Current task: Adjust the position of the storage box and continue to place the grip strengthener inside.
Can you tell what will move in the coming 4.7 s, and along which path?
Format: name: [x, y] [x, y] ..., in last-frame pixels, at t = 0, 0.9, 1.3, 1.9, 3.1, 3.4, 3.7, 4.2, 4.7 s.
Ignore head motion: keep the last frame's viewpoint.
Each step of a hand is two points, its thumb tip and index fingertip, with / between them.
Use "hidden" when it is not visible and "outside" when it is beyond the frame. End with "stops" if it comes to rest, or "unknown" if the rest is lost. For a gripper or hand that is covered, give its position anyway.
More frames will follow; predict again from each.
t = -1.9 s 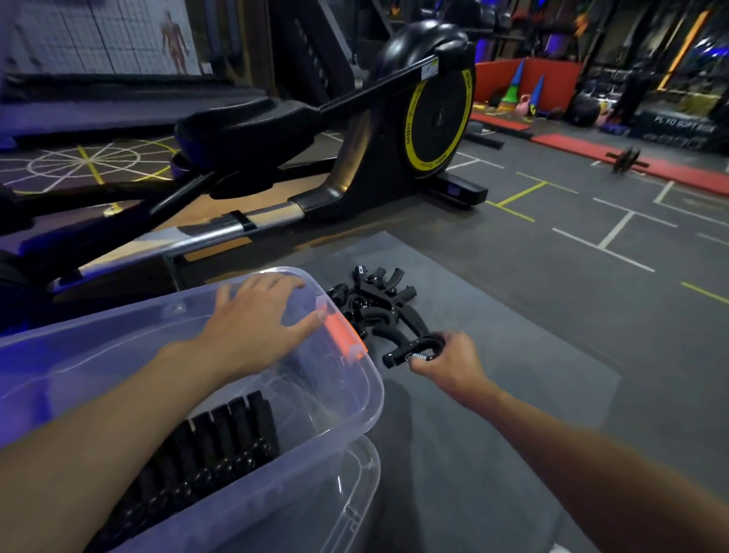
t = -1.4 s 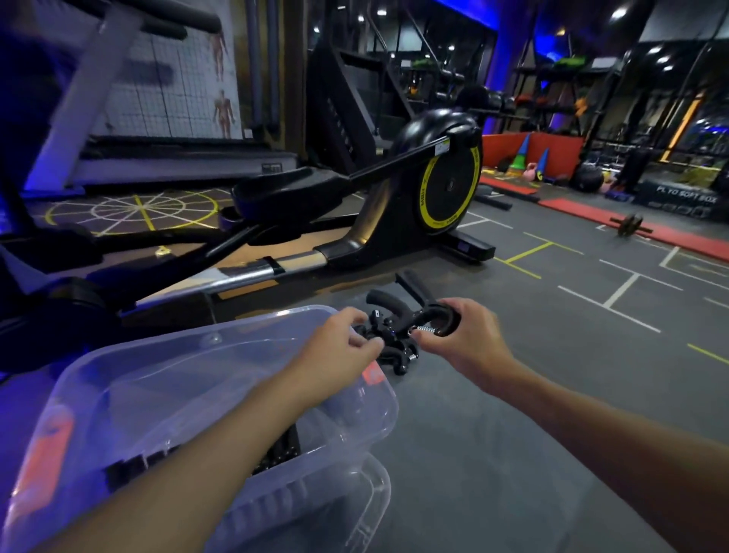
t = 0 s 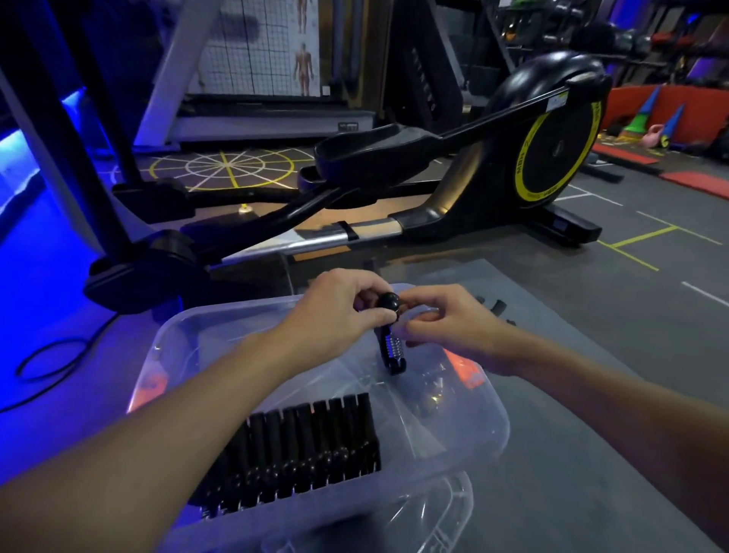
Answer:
black grip strengthener: [391, 336] [393, 398] [388, 423] [386, 440] [384, 441] [385, 440] [384, 441] [382, 436] [387, 427]
left hand: [394, 315]/[399, 300] [362, 324]/[355, 284] [347, 337]/[347, 292] [342, 337]/[346, 294] [342, 336]/[346, 295] [341, 337]/[345, 295] [341, 337]/[345, 295] [345, 333]/[346, 290] [377, 328]/[370, 287]
right hand: [393, 330]/[379, 308] [394, 414]/[394, 392] [396, 431]/[391, 411] [393, 463]/[385, 440] [376, 455]/[370, 439] [386, 464]/[368, 432] [383, 467]/[368, 432] [383, 466]/[369, 427] [403, 415]/[392, 388]

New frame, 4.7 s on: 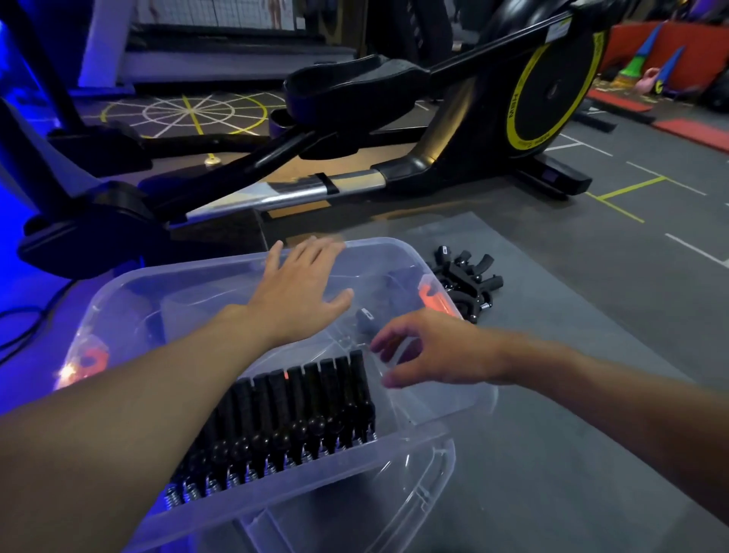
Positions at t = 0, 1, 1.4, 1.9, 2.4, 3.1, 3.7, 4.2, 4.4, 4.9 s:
clear plastic storage box with orange latches: [273, 371] [292, 359] [307, 349] [302, 351] [292, 358] [276, 386] [276, 386] [276, 386] [276, 386] [278, 379]
black grip strengthener: hidden [419, 317] [418, 329] [428, 343] [482, 314] [444, 292] [378, 294] [363, 303] [366, 308] [383, 354]
left hand: [352, 288]/[344, 242] [454, 310]/[425, 258] [452, 310]/[426, 257] [451, 311]/[426, 256] [449, 297]/[427, 250] [391, 301]/[398, 248] [320, 290]/[335, 267] [350, 271]/[350, 217] [355, 278]/[358, 228] [357, 296]/[350, 245]
right hand: [380, 382]/[368, 352] [405, 342]/[412, 331] [404, 350]/[412, 327] [445, 364]/[444, 339] [510, 333]/[515, 296] [491, 311]/[483, 255] [418, 287]/[412, 260] [377, 311]/[367, 289] [378, 320]/[366, 304] [388, 357]/[385, 350]

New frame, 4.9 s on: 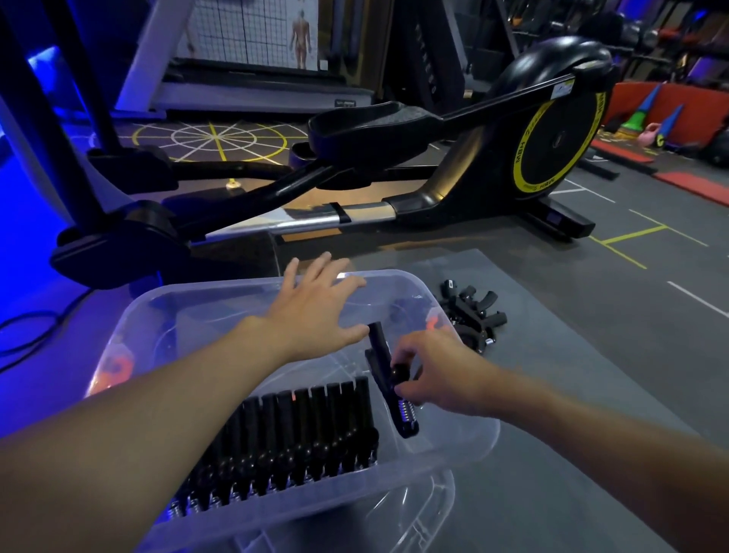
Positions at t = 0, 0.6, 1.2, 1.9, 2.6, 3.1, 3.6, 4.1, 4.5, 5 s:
clear plastic storage box with orange latches: [290, 399] [285, 399] [285, 400] [287, 400] [284, 398] [284, 399] [307, 383] [348, 378] stops
black grip strengthener: [391, 382] [385, 418] [383, 424] [382, 424] [380, 423] [385, 412] stops
black grip strengthener: hidden hidden hidden hidden hidden hidden hidden [434, 364] [441, 385] [460, 405]
left hand: [370, 324]/[366, 275] [352, 323]/[353, 283] [343, 328]/[353, 293] [341, 328]/[352, 293] [342, 325]/[354, 287] [392, 309]/[405, 278] [488, 370]/[455, 325] [467, 371]/[464, 319] [457, 369]/[458, 319] [454, 364]/[455, 317]
right hand: [397, 385]/[395, 378] [397, 430]/[389, 412] [397, 453]/[387, 439] [385, 450]/[374, 402] [369, 438]/[370, 383] [440, 307]/[437, 295] [471, 381]/[472, 370] [418, 394]/[422, 377] [453, 409]/[447, 391] [482, 432]/[486, 424]

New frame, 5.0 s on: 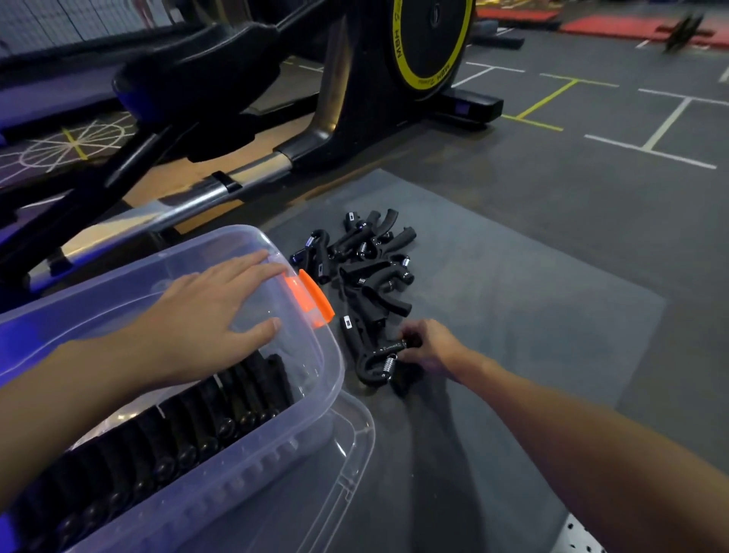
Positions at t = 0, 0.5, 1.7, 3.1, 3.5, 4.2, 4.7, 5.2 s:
clear plastic storage box with orange latches: [160, 388] [115, 432] [2, 490] [67, 441] [63, 443] [69, 439] [74, 434] [89, 416]
black grip strengthener: [371, 342] [429, 318] [174, 344] [275, 385] [276, 388] [276, 386] [275, 384] hidden
left hand: [278, 317]/[287, 259] [284, 317]/[298, 268] [162, 301]/[162, 296] [273, 401]/[274, 381] [283, 413]/[291, 363] [273, 423]/[287, 384] [273, 418]/[287, 382] [307, 317]/[299, 267]
right hand: [400, 360]/[400, 350] [453, 323]/[444, 308] [197, 302]/[187, 286] [274, 355]/[282, 301] [273, 356]/[282, 303] [272, 355]/[284, 302] [282, 352]/[288, 303] [423, 298]/[431, 325]

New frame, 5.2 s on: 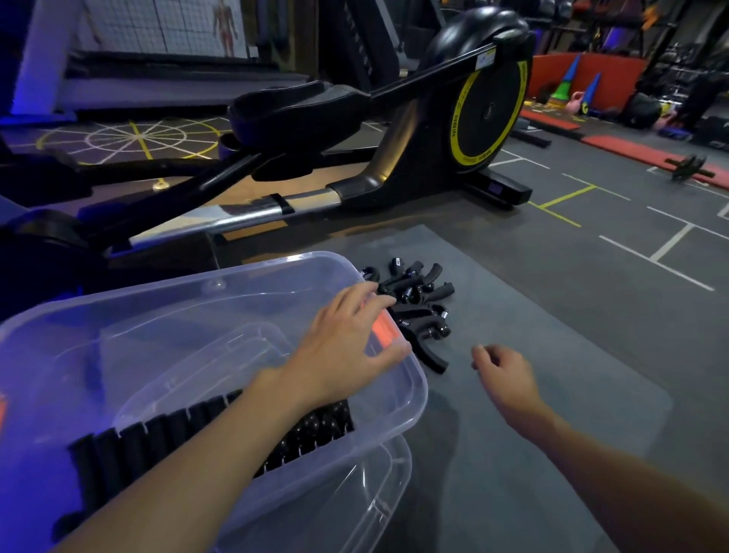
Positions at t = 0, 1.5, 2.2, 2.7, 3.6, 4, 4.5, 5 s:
clear plastic storage box with orange latches: [205, 388] [228, 390] [167, 437] [167, 437] [167, 437] [167, 437] [210, 404] [204, 401]
black grip strengthener: [421, 339] [461, 346] [396, 310] [304, 307] [315, 289] [318, 306] [318, 353] [332, 379]
left hand: [407, 343]/[395, 300] [405, 347]/[393, 308] [364, 250]/[358, 270] [307, 247]/[292, 218] [339, 285]/[290, 283] [351, 332]/[317, 304] [283, 279]/[290, 261] [310, 294]/[311, 263]
right hand: [477, 349]/[478, 374] [440, 365]/[473, 325] [362, 369]/[409, 238] [330, 396]/[354, 266] [351, 264]/[348, 260] [350, 279]/[346, 263] [347, 352]/[337, 343] [355, 383]/[349, 367]

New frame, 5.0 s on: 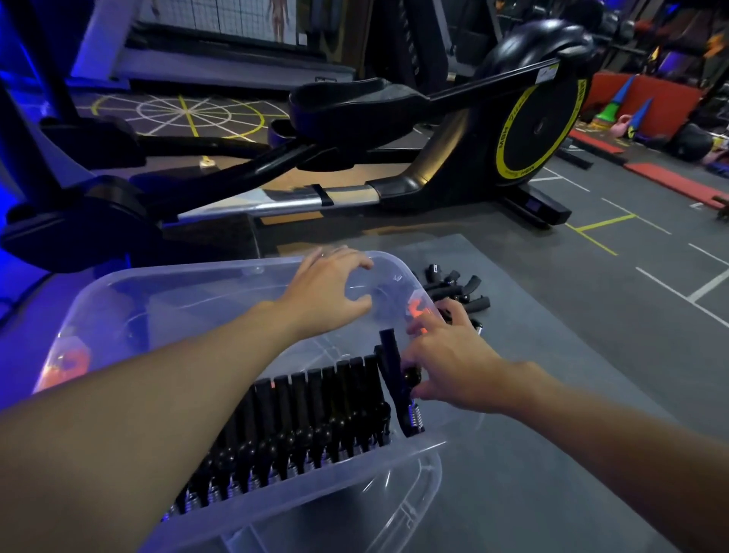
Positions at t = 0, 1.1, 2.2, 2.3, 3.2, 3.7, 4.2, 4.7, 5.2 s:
clear plastic storage box with orange latches: [256, 382] [239, 380] [242, 381] [243, 381] [242, 380] [242, 379] [238, 381] [257, 391] [257, 391]
black grip strengthener: [400, 382] [399, 387] [387, 389] [388, 390] [388, 388] [386, 388] [402, 375] [335, 306] [237, 300]
left hand: [369, 293]/[372, 262] [405, 396]/[409, 382] [403, 401]/[368, 343] [405, 401]/[368, 343] [406, 420]/[380, 341] [399, 368]/[384, 363] [398, 332]/[398, 336] [317, 252]/[313, 266] [200, 253]/[181, 278]
right hand: [405, 386]/[398, 369] [411, 375]/[415, 298] [422, 377]/[423, 295] [421, 378]/[422, 295] [424, 374]/[424, 295] [423, 372]/[423, 293] [420, 369]/[421, 291] [348, 342]/[359, 311] [255, 308]/[264, 305]

